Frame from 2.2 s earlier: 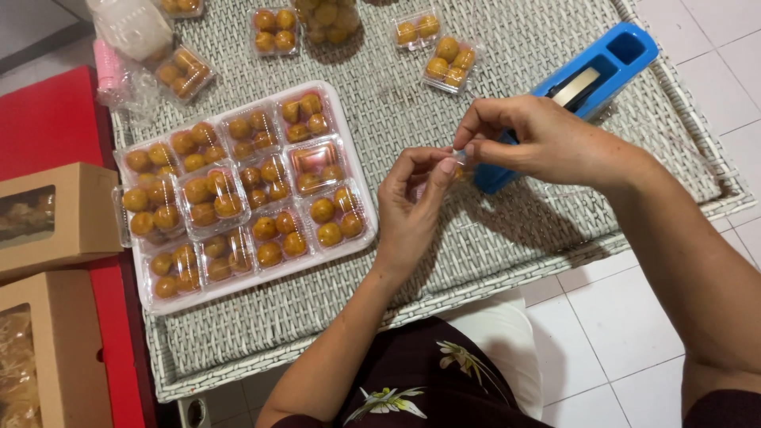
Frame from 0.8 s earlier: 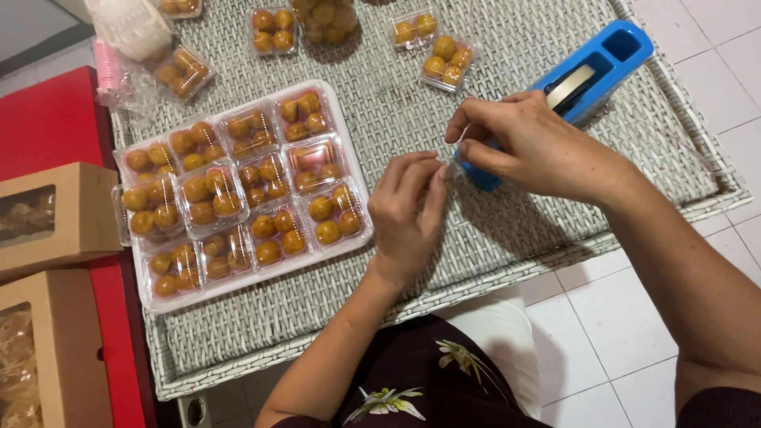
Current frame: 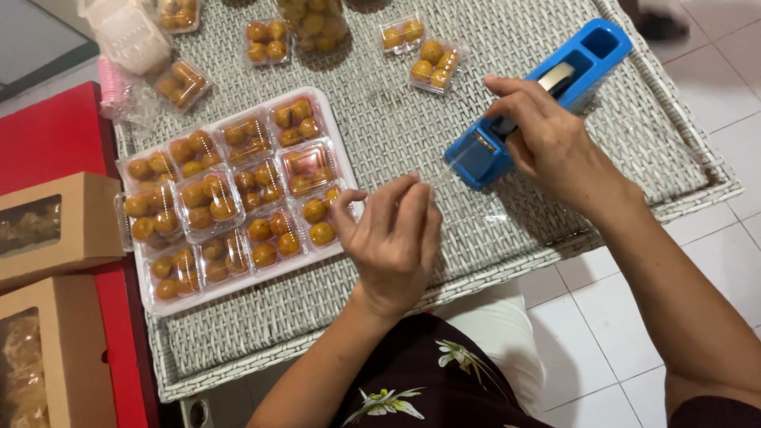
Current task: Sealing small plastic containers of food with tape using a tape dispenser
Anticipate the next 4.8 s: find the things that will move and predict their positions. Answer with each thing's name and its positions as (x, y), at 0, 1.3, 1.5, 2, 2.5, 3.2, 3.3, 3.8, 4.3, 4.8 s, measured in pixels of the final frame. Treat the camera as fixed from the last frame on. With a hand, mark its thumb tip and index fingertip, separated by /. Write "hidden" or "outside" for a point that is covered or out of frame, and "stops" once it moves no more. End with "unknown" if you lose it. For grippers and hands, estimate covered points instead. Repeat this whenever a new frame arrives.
small clear plastic box of round pastries: hidden (412, 186) (413, 186) (414, 186) (423, 187) (419, 195) (418, 195) (416, 188) (417, 182) (395, 197)
strip of clear tape: (447, 171) (414, 166) (419, 167) (416, 168) (424, 167) (425, 172) (424, 172) (418, 164) (452, 143) (432, 155)
left hand: (430, 192)/(426, 186) (397, 183)/(397, 181) (400, 184)/(400, 183) (398, 188)/(400, 185) (406, 188)/(410, 185) (413, 178)/(419, 175) (411, 179)/(416, 172) (396, 173)/(402, 169) (391, 167)/(397, 165) (357, 188)/(365, 186)
right hand: (517, 134)/(494, 116) (425, 166)/(427, 155) (429, 162)/(437, 159) (422, 172)/(432, 162) (433, 176)/(435, 159) (432, 176)/(445, 170) (430, 173)/(443, 168) (443, 190)/(426, 149) (466, 149)/(468, 134) (444, 156)/(450, 146)

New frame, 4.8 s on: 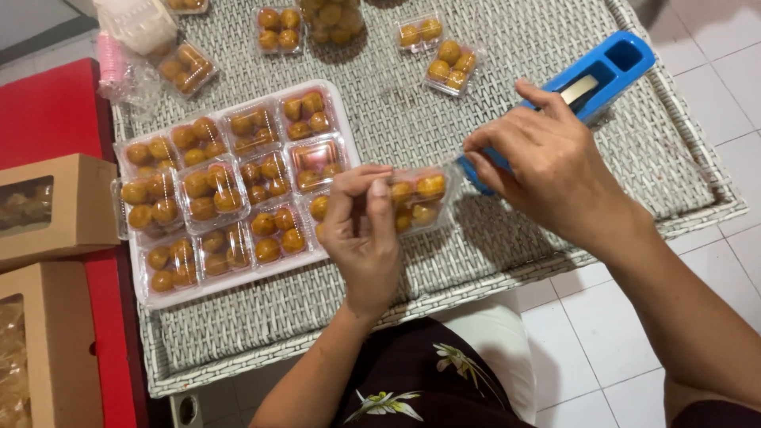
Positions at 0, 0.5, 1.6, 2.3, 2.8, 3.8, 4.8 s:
small clear plastic box of round pastries: (416, 200) (395, 204) (389, 195) (386, 194) (378, 197) (389, 195) (404, 182)
strip of clear tape: (454, 158) (435, 169) (428, 158) (383, 162) (369, 171) (408, 175) (430, 153)
left hand: (377, 189)/(385, 187) (356, 191)/(365, 191) (349, 180)/(357, 182) (348, 183)/(357, 185) (349, 179)/(359, 180) (414, 199)/(386, 152) (411, 172)/(418, 162)
right hand: (466, 160)/(474, 150) (450, 156)/(457, 165) (431, 166)/(437, 154) (393, 162)/(396, 159) (379, 176)/(387, 166) (410, 180)/(420, 180) (443, 151)/(437, 147)

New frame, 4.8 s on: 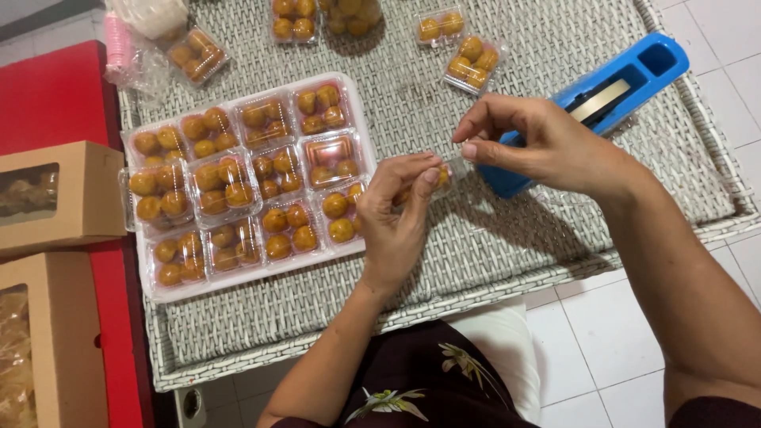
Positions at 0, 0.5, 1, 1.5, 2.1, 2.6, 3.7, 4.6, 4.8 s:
small clear plastic box of round pastries: (424, 183) (443, 174) (444, 182) (443, 186) (460, 170) (447, 172) (444, 174) (448, 183) (448, 182)
strip of clear tape: (452, 155) (463, 157) (462, 160) (456, 163) (480, 151) (455, 151) (452, 150) (457, 159) (457, 157)
left hand: (433, 173)/(439, 164) (442, 171)/(447, 163) (446, 173)/(453, 165) (459, 176)/(453, 170) (459, 165)/(462, 163) (423, 172)/(428, 171) (411, 173)/(414, 170) (435, 164)/(434, 162) (432, 162)/(432, 162)
right hand: (465, 152)/(458, 148) (483, 155)/(474, 149) (471, 156)/(474, 157) (462, 166)/(467, 165) (502, 146)/(500, 150) (482, 151)/(471, 144) (481, 151)/(463, 99) (481, 162)/(468, 121) (504, 145)/(472, 115)

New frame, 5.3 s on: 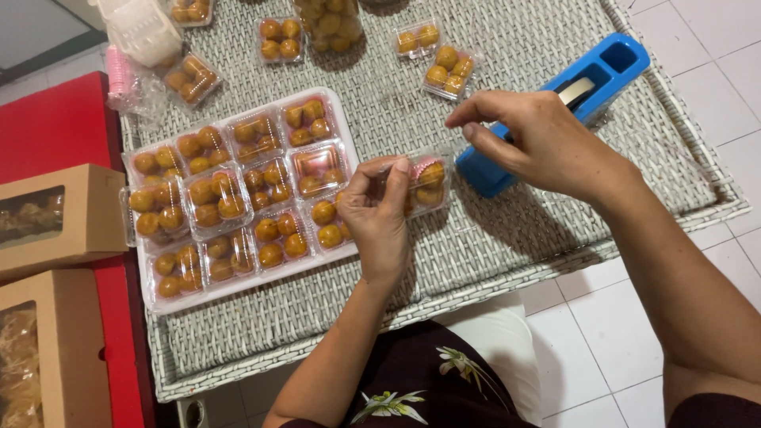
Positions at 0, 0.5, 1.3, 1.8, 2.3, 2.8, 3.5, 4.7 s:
small clear plastic box of round pastries: (422, 184) (418, 190) (418, 188) (426, 181) (434, 189) (435, 192) (432, 180) (449, 173)
strip of clear tape: (428, 160) (416, 172) (423, 173) (455, 159) (456, 164) (458, 167) (454, 163) (470, 154)
left hand: (403, 164)/(403, 164) (413, 176)/(405, 174) (404, 180)/(407, 179) (405, 178)/(406, 181) (460, 192)/(428, 162) (453, 174)/(447, 170) (448, 171)/(446, 170) (450, 168)/(454, 159)
right hand: (468, 132)/(451, 124) (423, 174)/(433, 161) (427, 175)/(438, 170) (460, 151)/(462, 162) (462, 158)/(464, 176) (475, 155)/(471, 171) (461, 153)/(464, 162) (494, 152)/(478, 145)

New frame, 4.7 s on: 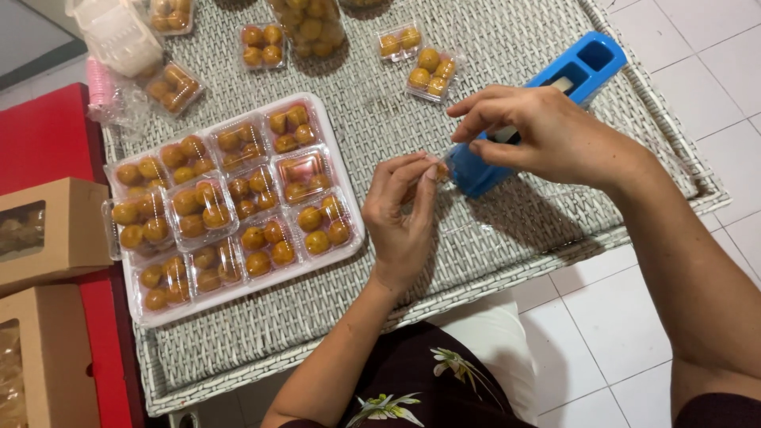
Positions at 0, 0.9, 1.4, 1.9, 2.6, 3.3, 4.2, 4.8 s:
small clear plastic box of round pastries: (430, 176) (422, 182) (445, 199) (454, 208) (414, 198) (399, 191) (366, 182) (361, 189)
strip of clear tape: (449, 156) (448, 165) (469, 164) (459, 160) (425, 170) (406, 169) (405, 165) (393, 180)
left hand: (431, 170)/(434, 162) (432, 176)/(434, 166) (448, 181)/(453, 179) (442, 171)/(449, 173) (398, 185)/(405, 178) (383, 188)/(390, 178) (387, 174)/(377, 162) (378, 189)/(375, 176)
right hand: (475, 153)/(459, 146) (474, 156)/(477, 158) (482, 152)/(509, 162) (475, 146)/(507, 160) (442, 164)/(460, 180) (419, 172)/(432, 180) (421, 165)/(445, 177) (407, 177)/(415, 193)

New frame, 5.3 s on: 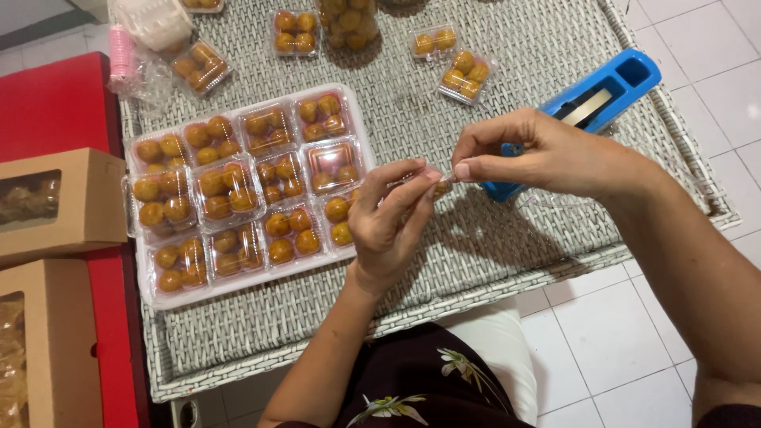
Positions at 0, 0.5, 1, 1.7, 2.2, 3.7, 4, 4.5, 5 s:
small clear plastic box of round pastries: (426, 187) (434, 191) (433, 187) (427, 180) (428, 184) (444, 192) (447, 194) (462, 198) (441, 181)
left hand: (431, 188)/(430, 174) (428, 188)/(430, 179) (425, 185)/(428, 179) (435, 193)/(434, 182) (434, 198)/(436, 185) (436, 196)/(436, 189) (440, 191)/(442, 186) (453, 188)/(451, 183) (433, 184)/(427, 173)
right hand: (455, 174)/(463, 191) (464, 176)/(461, 188) (460, 178)/(460, 172) (463, 183)/(459, 179) (459, 178)/(463, 195) (462, 177)/(458, 191) (463, 174)/(461, 188) (462, 183)/(466, 192) (454, 176)/(442, 175)

